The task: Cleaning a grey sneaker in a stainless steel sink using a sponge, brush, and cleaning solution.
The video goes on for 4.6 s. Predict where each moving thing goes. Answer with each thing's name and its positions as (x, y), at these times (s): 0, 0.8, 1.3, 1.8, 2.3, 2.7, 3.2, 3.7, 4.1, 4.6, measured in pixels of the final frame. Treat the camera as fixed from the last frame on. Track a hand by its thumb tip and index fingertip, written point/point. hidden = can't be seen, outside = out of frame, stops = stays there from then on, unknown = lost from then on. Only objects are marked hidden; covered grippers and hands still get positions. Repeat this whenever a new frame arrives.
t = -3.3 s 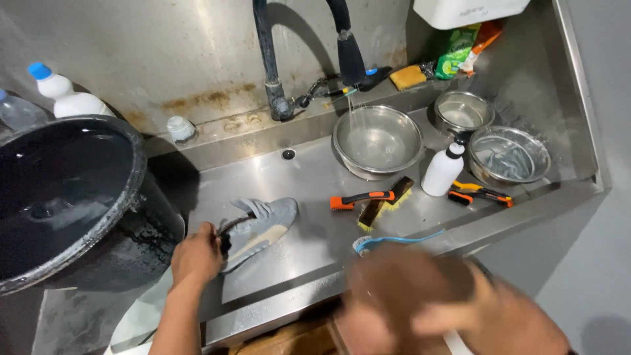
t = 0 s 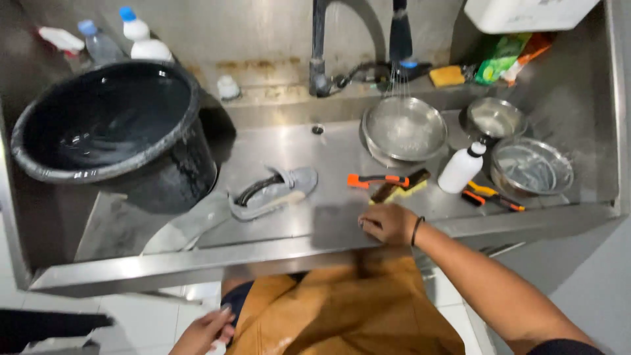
grey sneaker: (274, 193) (274, 193) (281, 186) (286, 182) (303, 184) (304, 185) (288, 181) (305, 186) (308, 188) (314, 151)
white pump bottle: (460, 169) (460, 169) (460, 169) (460, 169) (459, 164) (393, 166) (353, 191) (372, 197) (375, 195) (351, 173)
orange and black handled brush: (378, 180) (378, 180) (374, 177) (426, 187) stops
right hand: (360, 225)/(361, 226) (427, 177)/(416, 169) (379, 186)/(366, 185) (448, 158)/(448, 156) (468, 155)/(489, 131) (391, 155)/(401, 131) (332, 167)/(324, 143) (346, 169)/(339, 151) (352, 166)/(347, 144) (347, 143)/(351, 121)

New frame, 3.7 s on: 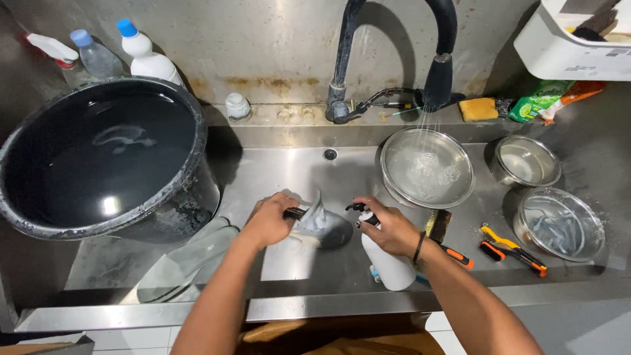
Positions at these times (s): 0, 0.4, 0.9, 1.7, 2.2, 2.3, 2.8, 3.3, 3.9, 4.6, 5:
grey sneaker: (314, 225) (316, 222) (326, 190) (298, 165) (302, 202) (308, 204) (321, 209) (316, 205) (310, 210) stops
white pump bottle: (386, 254) (390, 253) (367, 230) (361, 245) (350, 234) (367, 234) (384, 240) (509, 206) (482, 217) (485, 213) (485, 213)
orange and black handled brush: (453, 254) (453, 254) (453, 254) (453, 254) (453, 254) (453, 254) (453, 254) (453, 254) (453, 254) (452, 238) (474, 272)
left hand: (294, 218)/(301, 206) (290, 214)/(300, 210) (312, 200)/(320, 192) (316, 190)/(313, 173) (323, 227)/(320, 230) (323, 231)/(321, 233) (314, 240)/(329, 228) (302, 227)/(308, 225) (293, 217)/(302, 216) (291, 217)/(301, 209) (293, 216)/(303, 205)
right hand: (361, 226)/(355, 201) (369, 222)/(366, 195) (367, 201)/(374, 176) (347, 216)/(348, 184) (334, 199)/(332, 171) (349, 195)/(349, 169) (372, 199)/(372, 175) (527, 197)/(561, 176) (492, 213)/(508, 204) (454, 243)/(439, 233) (488, 271)/(467, 269)

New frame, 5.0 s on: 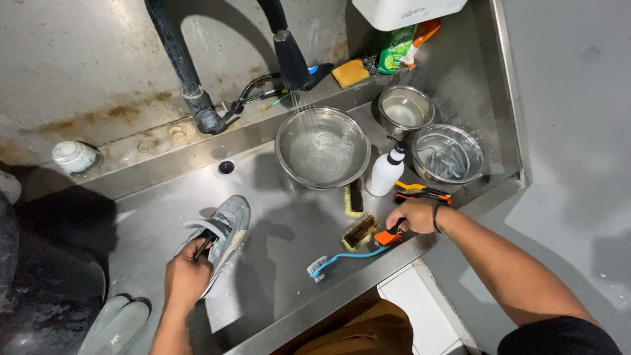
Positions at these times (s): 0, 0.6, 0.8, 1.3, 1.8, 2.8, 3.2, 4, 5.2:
grey sneaker: (221, 240) (221, 239) (222, 239) (220, 240) (214, 239) (209, 243) (218, 232) (208, 232) (190, 255)
orange and black handled brush: (396, 230) (391, 224) (397, 214) stops
wooden brush with yellow bristles: (359, 233) (359, 233) (356, 234) (349, 238) (351, 233) (227, 229) (245, 202) (234, 207) (206, 235)
left hand: (200, 259)/(208, 240) (201, 259)/(208, 240) (201, 258)/(207, 240) (198, 255)/(205, 239) (195, 233)/(187, 231) (193, 247)/(194, 228) (193, 246)/(194, 228) (188, 249)/(185, 245) (217, 259)/(180, 225)
right hand: (407, 224)/(390, 229) (386, 218)/(382, 224) (328, 237)/(334, 246) (336, 231)/(346, 227) (337, 246)/(345, 217) (213, 228)/(216, 212) (226, 208)/(227, 193) (226, 220)/(226, 201) (197, 228)/(200, 218)

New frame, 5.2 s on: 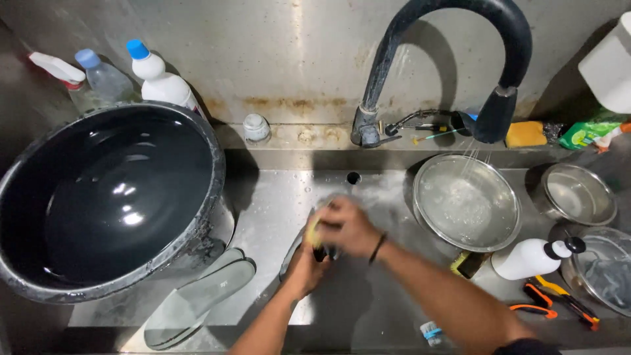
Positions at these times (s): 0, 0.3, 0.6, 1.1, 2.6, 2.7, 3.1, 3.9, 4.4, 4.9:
grey sneaker: (308, 245) (312, 245) (313, 244) (333, 236) (320, 246) (324, 243) (316, 243) (322, 239) (318, 243) (323, 245)
wooden brush with yellow bristles: (317, 229) (325, 227) (325, 226) (458, 196) (452, 192) (462, 199) (340, 222) (344, 217) (339, 221) (452, 198)
left hand: (327, 259)/(309, 214) (328, 259)/(303, 214) (326, 254)/(300, 212) (329, 242)/(312, 213) (307, 256)/(300, 221) (314, 263)/(310, 225) (314, 261)/(308, 233) (309, 251)/(309, 239) (308, 250)/(308, 237) (311, 246)/(308, 236)
right hand: (322, 223)/(325, 214) (315, 238)/(318, 222) (326, 218)/(331, 216) (439, 195)/(453, 185) (433, 197)/(447, 186) (447, 198)/(463, 189) (330, 229)/(339, 217) (342, 215)/(341, 208) (335, 215)/(336, 212) (429, 199)/(442, 187)

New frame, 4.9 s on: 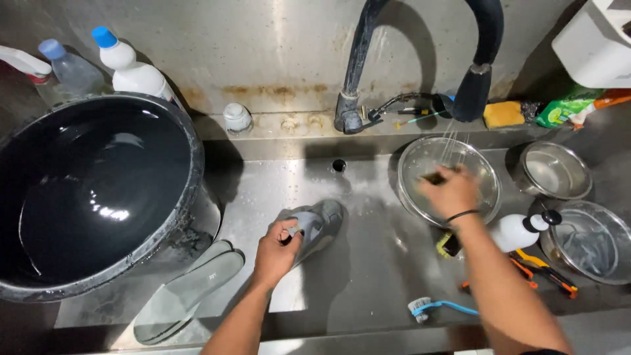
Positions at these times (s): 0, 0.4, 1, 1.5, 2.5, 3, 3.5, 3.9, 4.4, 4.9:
wooden brush with yellow bristles: (435, 179) (328, 211) (327, 212) (364, 186) (348, 201) (348, 195) (324, 245) (328, 205) (433, 181) (335, 197)
right hand: (413, 181)/(425, 169) (322, 225)/(328, 219) (328, 224)/(329, 209) (351, 202)/(355, 183) (339, 219)/(343, 209) (340, 211)/(341, 192) (323, 238)/(332, 232) (324, 216)/(327, 199) (414, 185)/(425, 176) (323, 203)/(329, 188)

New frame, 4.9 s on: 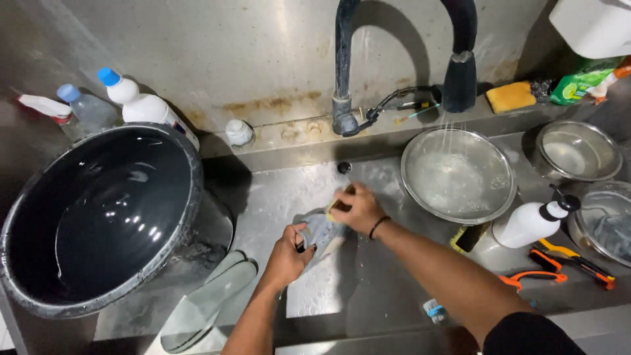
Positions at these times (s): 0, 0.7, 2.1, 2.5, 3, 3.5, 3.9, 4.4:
grey sneaker: (319, 237) (318, 244) (300, 240) (320, 248) (321, 247) (319, 248) (324, 249) (323, 252)
wooden brush with yellow bristles: (340, 203) (356, 255) (306, 239) (340, 210) (398, 183) (320, 223) (340, 202) (450, 181)
left hand: (313, 246)/(302, 227) (306, 236)/(319, 212) (290, 225)/(314, 215) (323, 256)/(318, 220) (321, 245)/(321, 226) (320, 242)/(316, 222) stops
right hand: (329, 210)/(334, 195) (348, 259)/(352, 235) (303, 240)/(309, 221) (336, 218)/(343, 201) (388, 189)/(399, 178) (320, 226)/(322, 215) (328, 216)/(329, 204) (430, 183)/(445, 172)

